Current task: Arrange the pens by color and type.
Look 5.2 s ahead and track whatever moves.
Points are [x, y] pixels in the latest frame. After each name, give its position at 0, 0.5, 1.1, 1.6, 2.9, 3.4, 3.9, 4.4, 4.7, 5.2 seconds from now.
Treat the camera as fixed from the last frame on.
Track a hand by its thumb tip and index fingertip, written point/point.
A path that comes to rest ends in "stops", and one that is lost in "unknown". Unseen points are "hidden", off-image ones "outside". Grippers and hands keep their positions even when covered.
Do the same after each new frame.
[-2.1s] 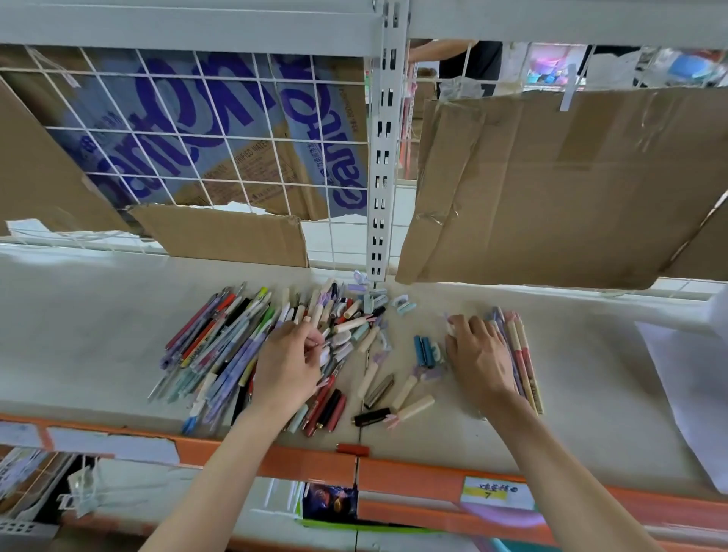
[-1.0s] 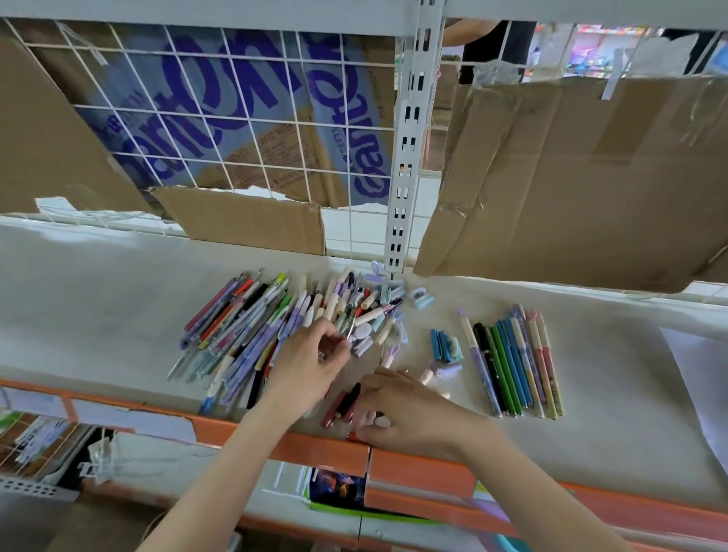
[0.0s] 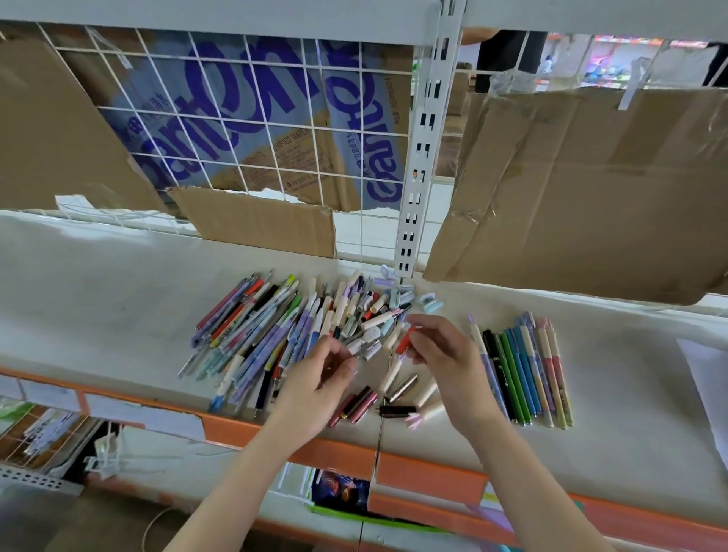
red pen cap: [405, 340] [398, 342] [433, 306] [467, 326] [480, 341] stops
red pen: [332, 366] [369, 359] [407, 357] hidden [486, 358] stops
pale blue pen: hidden hidden hidden hidden hidden [370, 329] [369, 329] [374, 328] [379, 330] [460, 323]
pale blue pen cap: [433, 306] [433, 306] [433, 306] [433, 306] [433, 306] [431, 305] [425, 311] [426, 308] [413, 310] [449, 276]
left hand: [356, 360]/[353, 364] [369, 365]/[368, 368] [382, 345]/[391, 356] [352, 364]/[358, 362] [362, 355]/[351, 343] [346, 340]/[345, 336] [339, 341]/[341, 348] [347, 343]/[353, 361] [353, 340]/[357, 359] [371, 331]/[373, 348]
right hand: [413, 338]/[405, 328] [405, 341]/[398, 332] [426, 312]/[426, 295] [470, 330]/[472, 327] [420, 351]/[418, 359] [443, 312]/[429, 294] [427, 317]/[425, 302] [426, 302]/[422, 295] [415, 311]/[407, 303] [453, 287]/[457, 272]

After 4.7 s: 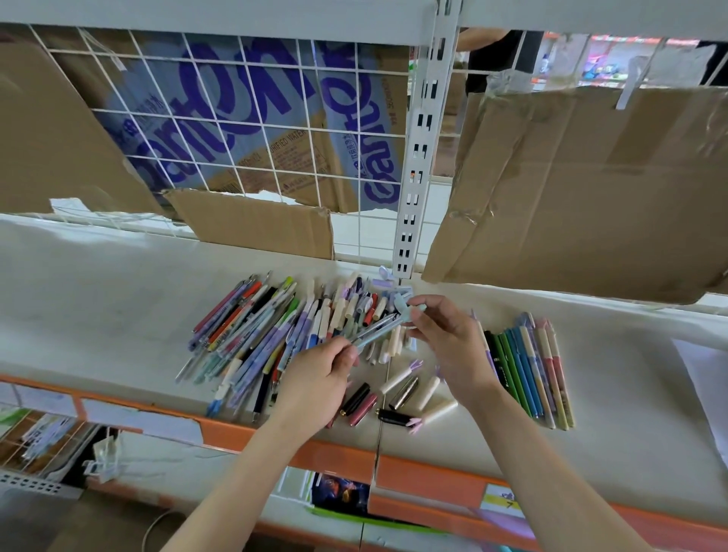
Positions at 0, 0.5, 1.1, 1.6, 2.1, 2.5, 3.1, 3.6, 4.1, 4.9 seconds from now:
pale blue pen: [378, 332] [464, 326] [495, 383] [490, 368] [484, 350] stops
pale blue pen: [369, 329] [375, 327] [365, 332] [363, 323] [355, 328] [362, 340] [364, 344] [373, 340] [379, 337] [398, 348]
pale blue pen cap: [412, 312] [448, 277] hidden hidden hidden hidden hidden hidden hidden hidden
pale blue pen cap: hidden hidden hidden hidden hidden [417, 316] [417, 316] [405, 317] [393, 323] [411, 309]
left hand: [352, 342]/[356, 362] [370, 333]/[371, 350] [355, 338]/[350, 335] [356, 327]/[351, 329] [346, 339]/[339, 341] [354, 352]/[348, 356] [355, 357]/[351, 358] [367, 354]/[364, 352] [368, 353]/[370, 360] [401, 363]/[399, 360]
right hand: [413, 313]/[406, 305] [451, 288]/[455, 273] [466, 340]/[471, 333] [443, 327]/[436, 327] [405, 333]/[403, 320] [421, 328]/[421, 320] [425, 312]/[415, 298] [416, 312]/[407, 307] [401, 317]/[392, 310] [405, 320]/[406, 301]

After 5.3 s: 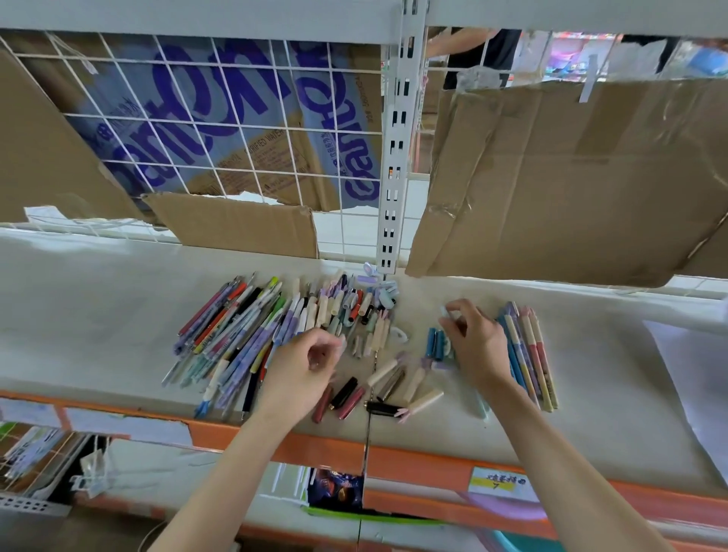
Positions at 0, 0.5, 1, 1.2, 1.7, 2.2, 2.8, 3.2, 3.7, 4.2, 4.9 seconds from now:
pale blue pen: [466, 364] [483, 388] [472, 354] [468, 340] stops
mint green pen: hidden hidden hidden [342, 341] [331, 334] [347, 324] [361, 328] [368, 339] [452, 348] [470, 387] hidden
lavender blue pen: hidden hidden hidden hidden hidden hidden hidden hidden hidden [344, 315] [328, 313]
mint green pen cap: hidden hidden hidden hidden [367, 316] [381, 309] [400, 303] [387, 329] [451, 297] hidden hidden
left hand: [339, 348]/[344, 345] [340, 356]/[334, 347] [343, 347]/[332, 356] [333, 347]/[326, 360] [306, 344]/[313, 337] [332, 334]/[333, 344] [341, 335]/[341, 351] [346, 348]/[350, 368] [333, 322]/[326, 323] [332, 325]/[327, 312] [315, 324]/[315, 340]
right hand: [445, 318]/[448, 311] [464, 324]/[456, 316] [405, 318]/[400, 318] [382, 309]/[374, 308] [370, 321]/[382, 322] [387, 304]/[378, 307] [407, 296]/[397, 301] [390, 321]/[382, 326] [440, 301]/[453, 285] [452, 322]/[449, 322] [382, 294]/[373, 296]

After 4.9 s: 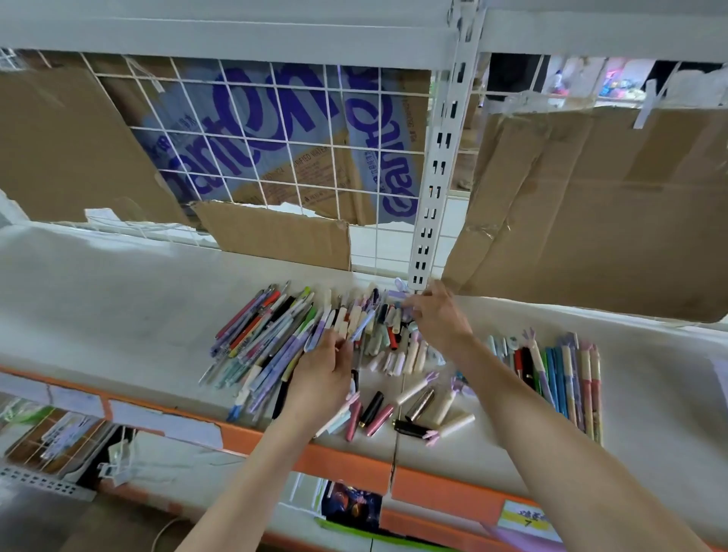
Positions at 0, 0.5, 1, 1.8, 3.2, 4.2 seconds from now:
lavender blue pen: [361, 328] [368, 336] [357, 333] [358, 326] [428, 329] [512, 409]
lavender pen cap: [398, 296] [414, 300] [405, 290] [408, 299] [445, 308] hidden
black pen cap: [411, 429] [411, 429] [411, 429] [411, 429] [411, 429] [395, 423]
left hand: [348, 338]/[346, 353] [353, 346]/[352, 355] [345, 344]/[348, 355] [345, 341]/[350, 351] [409, 342]/[423, 364] [482, 408]/[484, 383]
right hand: [413, 311]/[404, 312] [417, 300]/[416, 294] [408, 287]/[405, 283] [412, 298]/[415, 305] [428, 322]/[436, 299] [492, 363]/[488, 342]

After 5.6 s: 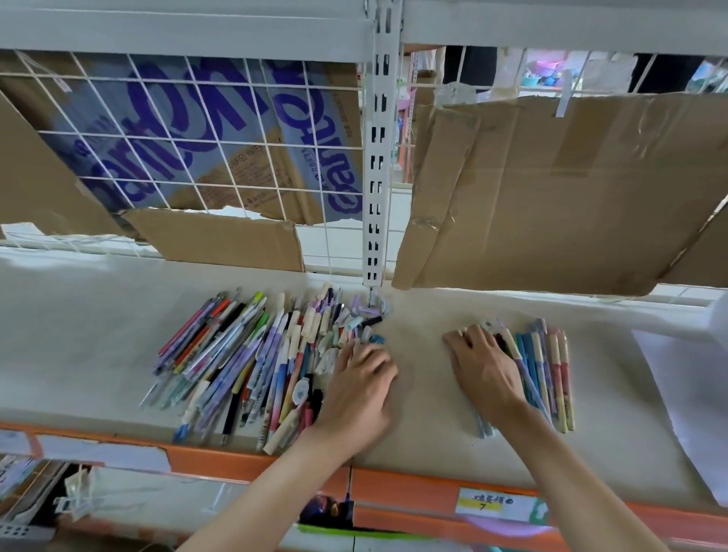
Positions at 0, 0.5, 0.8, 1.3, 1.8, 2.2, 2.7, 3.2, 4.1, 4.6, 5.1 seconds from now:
lavender blue pen: [477, 414] [454, 368] stops
pink and cream pen: hidden hidden hidden [298, 335] [314, 351] [311, 359] [312, 356] [316, 348] [395, 353] [443, 356] [443, 356]
cream cap with pink tip: hidden hidden hidden hidden hidden hidden [349, 323] [326, 334] [410, 340] [447, 343] [447, 343]
left hand: [379, 398]/[391, 386] [296, 357]/[286, 358] [309, 353]/[300, 335] [303, 348]/[297, 355] [308, 355]/[303, 362] [308, 360]/[303, 368] [304, 361]/[302, 368] [313, 354]/[314, 365] [292, 354]/[276, 358] [282, 359]/[266, 373] [284, 346]/[293, 358]
right hand: [457, 361]/[452, 351] [372, 340]/[363, 338] [374, 337]/[367, 336] [354, 334]/[361, 349] [350, 338]/[361, 352] [339, 340]/[360, 353] [367, 309]/[366, 315] [334, 322]/[336, 330] [426, 334]/[426, 316] [381, 332]/[375, 325] [394, 335]/[378, 337]

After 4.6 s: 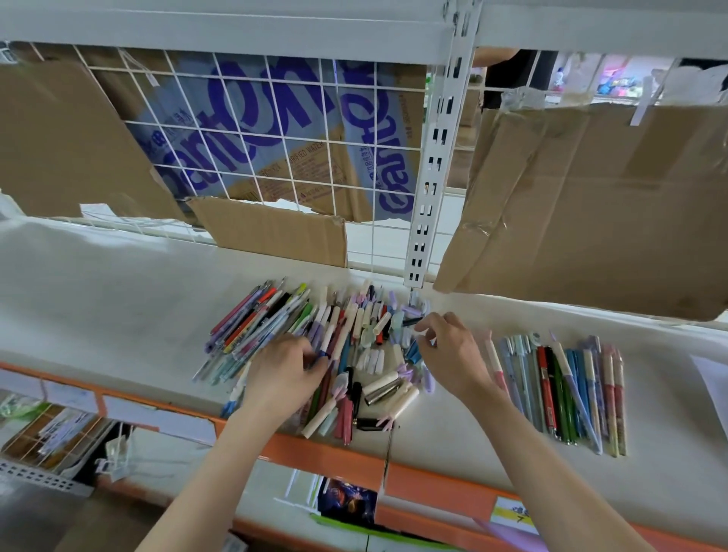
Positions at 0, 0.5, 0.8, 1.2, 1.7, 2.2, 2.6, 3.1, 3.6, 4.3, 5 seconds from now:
blue and cream pen: [328, 337] [339, 334] [341, 340] [341, 341] [338, 341] [308, 336] [324, 339] [323, 342] [340, 339] [380, 332] [450, 374]
cream cap with blue tip: hidden hidden hidden hidden hidden hidden hidden hidden [379, 297] [395, 306] [457, 324]
left hand: [327, 350]/[310, 361] [330, 336]/[337, 350] [326, 347]/[345, 353] [326, 352]/[342, 349] [328, 357]/[339, 349] [302, 354]/[309, 346] [316, 355]/[321, 351] [316, 358]/[321, 352] [335, 349]/[339, 343] [370, 346]/[383, 354] [335, 350]/[344, 344]
right hand: [423, 332]/[416, 325] [435, 337]/[419, 338] [440, 340]/[425, 341] [410, 308]/[408, 304] [412, 310]/[401, 303] [406, 353]/[401, 356] [379, 314]/[380, 322] [355, 321]/[375, 329] [382, 293]/[386, 299] [386, 317]/[392, 315] [447, 331]/[450, 313]

